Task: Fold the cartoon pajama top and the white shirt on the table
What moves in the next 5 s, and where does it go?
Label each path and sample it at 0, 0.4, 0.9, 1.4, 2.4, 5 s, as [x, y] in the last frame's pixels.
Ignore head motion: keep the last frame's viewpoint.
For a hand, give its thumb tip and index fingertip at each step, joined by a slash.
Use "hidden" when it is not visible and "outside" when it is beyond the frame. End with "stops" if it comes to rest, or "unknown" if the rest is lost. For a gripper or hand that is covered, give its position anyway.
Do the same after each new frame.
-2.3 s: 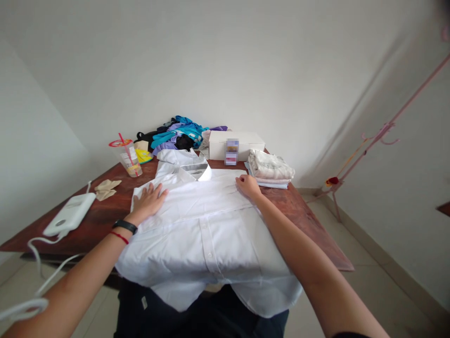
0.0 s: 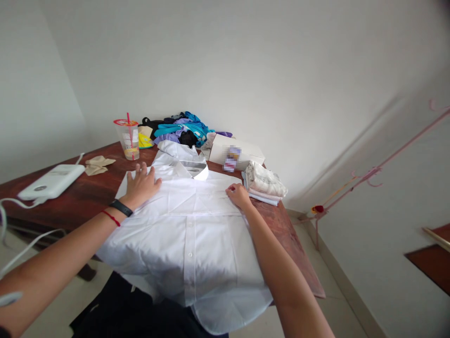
left hand: [161, 178]/[155, 167] [216, 198]/[216, 193] [218, 208]/[220, 197] [218, 206]/[225, 202] [213, 182]/[216, 190] [198, 162]/[210, 163]
right hand: [228, 190]/[229, 190] [229, 191]/[233, 189] [229, 192]/[236, 189] [238, 196]/[241, 200] [202, 201]/[207, 197] unknown

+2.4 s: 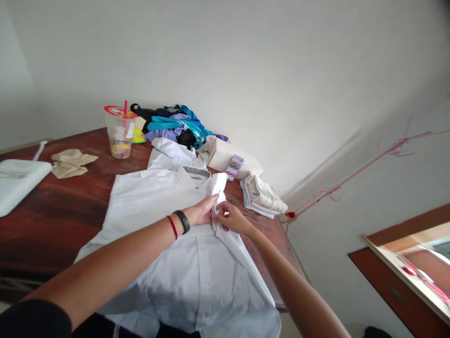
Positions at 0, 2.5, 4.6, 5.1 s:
white button-up shirt: [200, 252] [198, 250] [227, 243] [215, 240]
left hand: [223, 196]/[228, 206] [213, 174]/[225, 177] [185, 173]/[174, 165] unknown

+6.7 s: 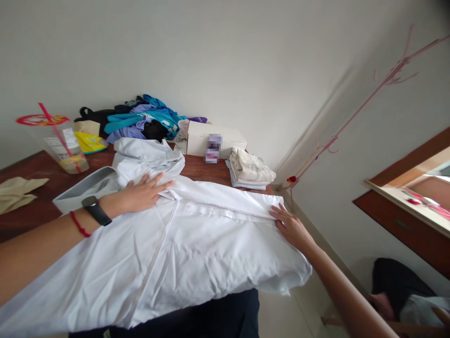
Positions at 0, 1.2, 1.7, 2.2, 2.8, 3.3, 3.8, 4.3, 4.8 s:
left hand: [154, 196]/[170, 185] [198, 199]/[200, 184] [199, 198]/[198, 182] [201, 199]/[198, 182] [165, 175]/[160, 166] [132, 164]/[122, 158] unknown
right hand: [279, 221]/[269, 213] [215, 201]/[219, 190] [249, 204]/[257, 195] [248, 203]/[257, 193] [213, 201]/[213, 189] unknown

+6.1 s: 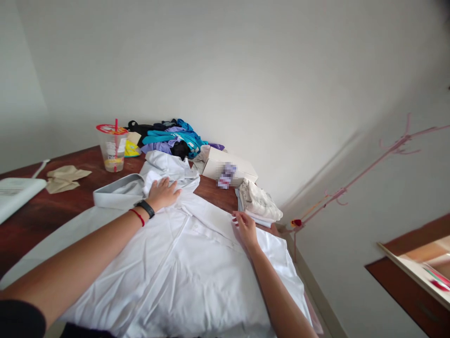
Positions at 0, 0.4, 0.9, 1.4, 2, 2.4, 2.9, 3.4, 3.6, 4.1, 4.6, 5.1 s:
left hand: [180, 190]/[176, 182] [181, 190]/[176, 182] [180, 190]/[176, 183] [184, 193]/[182, 184] [195, 210]/[199, 197] stops
right hand: [237, 213]/[232, 213] [231, 216]/[227, 218] [229, 219]/[225, 222] [228, 220]/[225, 223] [227, 220]/[224, 225] [227, 221]/[224, 225] [229, 221]/[227, 227] stops

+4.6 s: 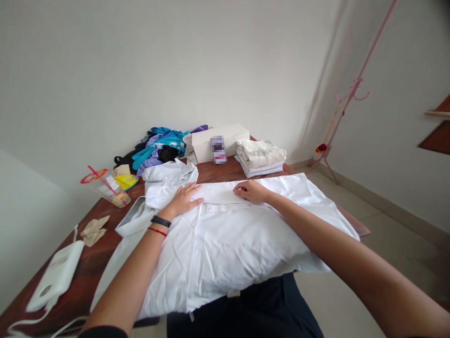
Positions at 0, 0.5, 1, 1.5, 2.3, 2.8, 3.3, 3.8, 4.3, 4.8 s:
left hand: [203, 199]/[202, 186] [204, 199]/[202, 186] [199, 192]/[201, 184] [200, 195]/[201, 186] [201, 195]/[201, 185] [201, 195]/[201, 186] [200, 195]/[201, 186] [200, 195]/[201, 186] [201, 196]/[201, 186] [194, 229]/[194, 206]
right hand: [237, 192]/[236, 195] [237, 192]/[236, 195] [236, 192]/[236, 196] [230, 196]/[228, 193] [214, 196]/[214, 185] [248, 195]/[244, 184] [270, 190]/[267, 181] [283, 186]/[283, 176] [284, 186]/[282, 176] [288, 207]/[282, 201]

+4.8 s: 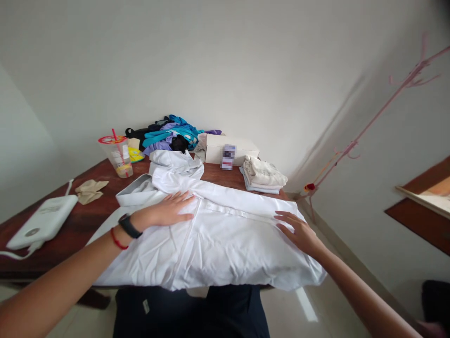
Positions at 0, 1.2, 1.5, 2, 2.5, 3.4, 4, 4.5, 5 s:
white button-up shirt: [207, 230] [219, 231] [215, 221] [213, 217] [208, 218] [212, 220] [215, 212] [220, 212] [225, 211]
left hand: [193, 217]/[197, 198] [185, 246]/[196, 235] [183, 233]/[187, 221] [188, 224]/[183, 215] [189, 221]/[175, 224] [148, 239]/[151, 238] [186, 190]/[177, 194] [183, 189]/[176, 192] [194, 189]/[195, 183]
right hand: [279, 224]/[273, 218] [219, 291]/[216, 254] [260, 269]/[247, 247] [210, 275]/[201, 253] [254, 264]/[247, 248] [336, 269]/[336, 264] [315, 228]/[314, 235] [305, 225]/[306, 230] [306, 221]/[310, 217]

